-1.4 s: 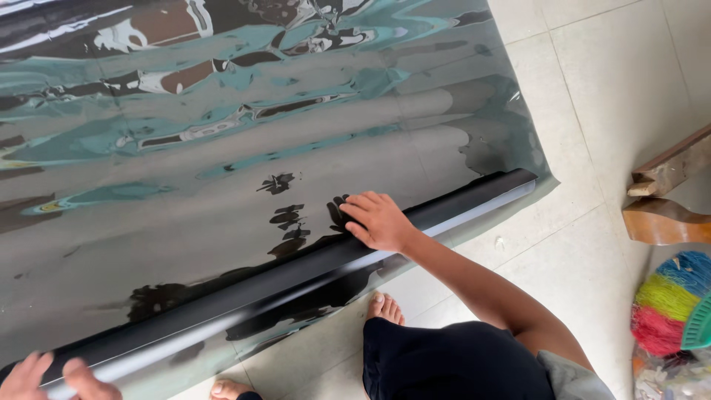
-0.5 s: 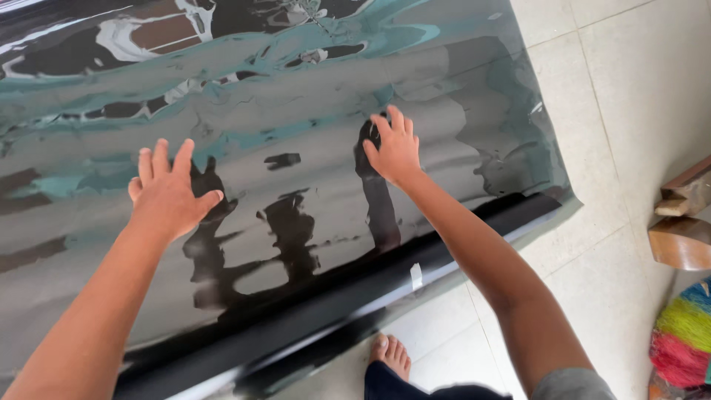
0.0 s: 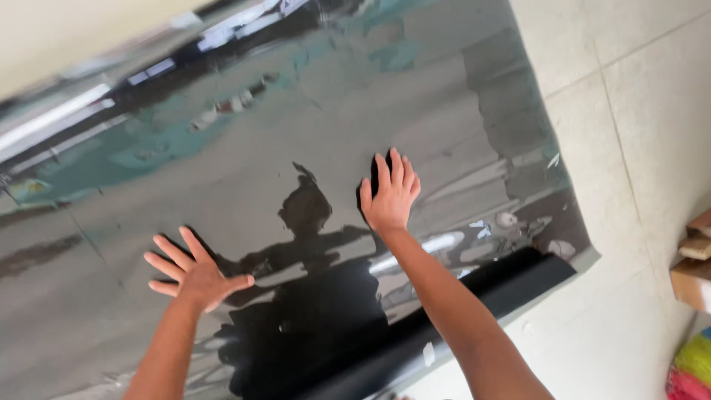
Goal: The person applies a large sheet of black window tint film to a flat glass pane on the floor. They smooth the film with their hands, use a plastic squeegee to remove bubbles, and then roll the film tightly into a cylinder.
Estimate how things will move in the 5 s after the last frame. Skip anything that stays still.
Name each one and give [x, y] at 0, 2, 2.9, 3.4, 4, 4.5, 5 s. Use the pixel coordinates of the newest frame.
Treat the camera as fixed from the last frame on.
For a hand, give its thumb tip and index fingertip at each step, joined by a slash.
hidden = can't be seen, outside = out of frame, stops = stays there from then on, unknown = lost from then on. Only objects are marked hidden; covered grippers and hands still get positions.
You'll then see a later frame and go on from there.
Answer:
sheet of dark window tint film: [283, 228] [374, 161] [317, 229] [334, 240] [296, 210] stops
small flat cutter blade: [184, 20] hidden [192, 110] [249, 214] [316, 336] outside [288, 362]
left hand: [254, 279]/[179, 229] outside [194, 158]/[191, 169] unknown
right hand: [363, 178]/[379, 151] [406, 126]/[431, 110] [368, 201]/[384, 176] [370, 180]/[387, 148] [372, 299]/[369, 299] outside/[316, 391] outside/[300, 375]

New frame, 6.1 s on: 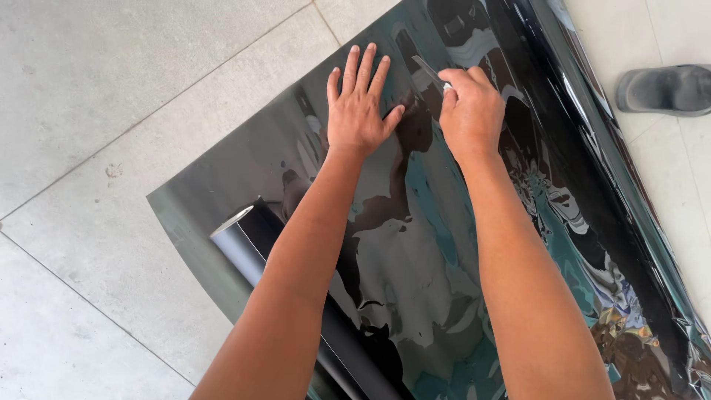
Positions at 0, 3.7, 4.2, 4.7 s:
sheet of dark window tint film: [428, 267] hidden hidden [492, 327]

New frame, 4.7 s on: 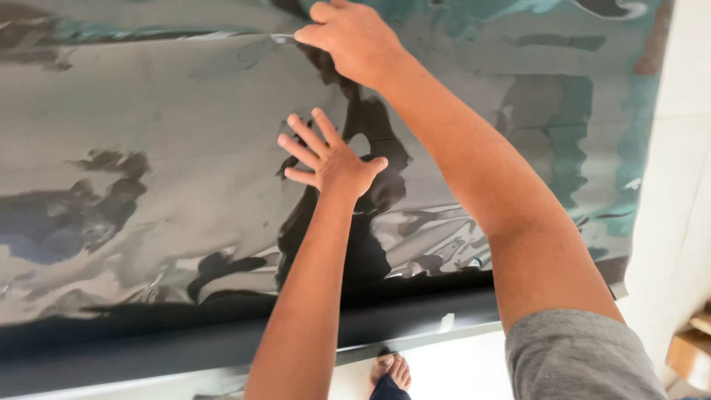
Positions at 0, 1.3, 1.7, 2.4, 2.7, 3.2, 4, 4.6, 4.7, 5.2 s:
sheet of dark window tint film: [278, 178] [383, 176] [326, 176] [345, 214] [355, 203] [371, 188] [375, 190] [384, 186] [392, 191] [386, 191]
small flat cutter blade: hidden [710, 73] [620, 211] [530, 349] [532, 363] stops
left hand: [380, 163]/[307, 108] [368, 188]/[290, 133] [368, 184]/[290, 126] [373, 184]/[315, 123] [378, 184]/[361, 129] [445, 34]/outside unknown
right hand: [327, 40]/[295, 33] [706, 92]/outside [499, 168]/[501, 171] [534, 363]/[539, 363] [514, 220]/[536, 210] [400, 104]/[442, 59] [404, 113]/[442, 77] [408, 138]/[439, 106] [404, 148]/[435, 116] [403, 152]/[435, 118]

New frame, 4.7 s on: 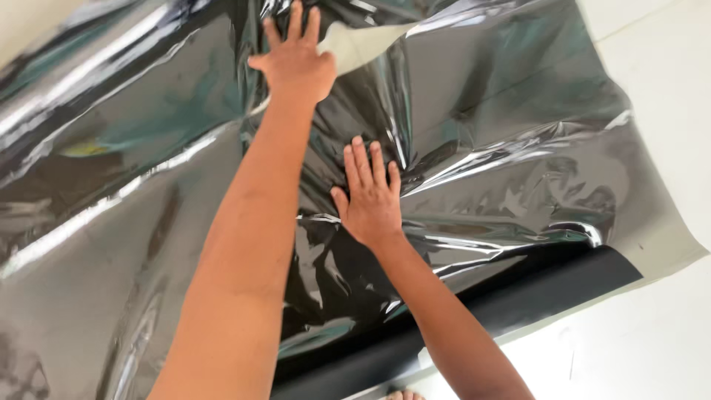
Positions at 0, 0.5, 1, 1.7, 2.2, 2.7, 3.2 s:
sheet of dark window tint film: [333, 233] [327, 235] [351, 245] [368, 233] [378, 236] [401, 224] [337, 235]
large glossy supply roll of tint film: [100, 72] [89, 58] [133, 30] [170, 25] [214, 20] [163, 88] [99, 173]
left hand: [330, 44]/[319, 1] [318, 108]/[315, 66] [351, 101]/[327, 55] [266, 53]/[220, 21] [433, 88]/[437, 28] unknown
right hand: [335, 185]/[351, 143] [338, 188]/[353, 144] [424, 116]/[461, 78] [457, 172]/[500, 148] [455, 172]/[497, 144] stops

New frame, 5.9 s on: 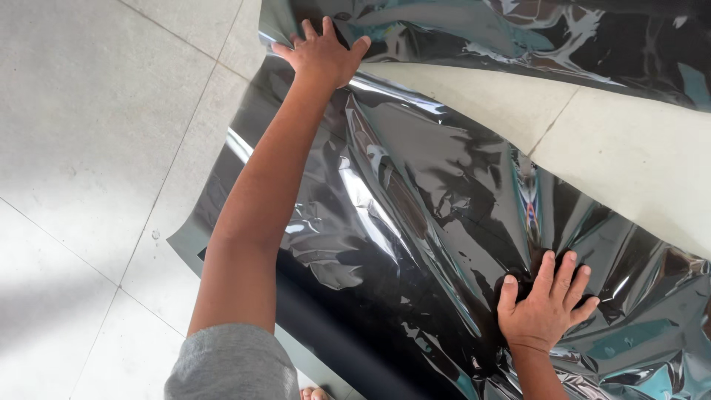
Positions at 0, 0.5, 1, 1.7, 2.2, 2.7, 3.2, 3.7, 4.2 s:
sheet of dark window tint film: [444, 233] [450, 235] [448, 239] [446, 275] [459, 329] [503, 312] [493, 305] [524, 326] [524, 326]
matte black film roll with tape tab: [361, 361] [361, 361] [361, 361] [361, 361] [361, 361] [444, 354] [445, 360] [435, 382] outside
large glossy supply roll of tint film: [544, 22] [551, 11] outside outside outside outside outside hidden hidden
left hand: [369, 42]/[323, 13] [404, 46]/outside [435, 114]/[419, 61] [431, 244]/[437, 201] [354, 350]/[367, 320] [373, 254]/[363, 196] [369, 241]/[363, 199] [376, 248]/[365, 208] unknown
right hand: [512, 278]/[550, 256] [514, 279]/[555, 256] [515, 281]/[557, 259] [517, 280]/[557, 257] [562, 294]/[583, 268] outside outside outside outside

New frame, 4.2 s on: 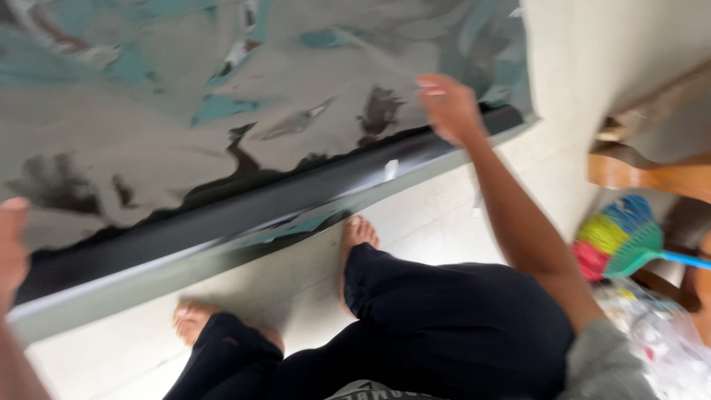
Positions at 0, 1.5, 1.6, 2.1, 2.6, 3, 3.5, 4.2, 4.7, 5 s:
sheet of dark window tint film: [222, 106] [227, 122] [250, 112] [275, 89] [240, 115] [160, 99] [165, 102] [262, 74] stops
matte black film roll with tape tab: [261, 206] [252, 219] [260, 213] [270, 209] [247, 215] [243, 211] [246, 211] [274, 207] [251, 205] [251, 206]
right hand: [419, 96]/[416, 86] [336, 208]/[316, 176] [337, 212]/[317, 178] [338, 209]/[317, 176] [334, 207]/[314, 177] [326, 208]/[309, 177] [326, 211]/[310, 181] [320, 197]/[290, 179] [318, 199]/[287, 178] [316, 207]/[286, 179]

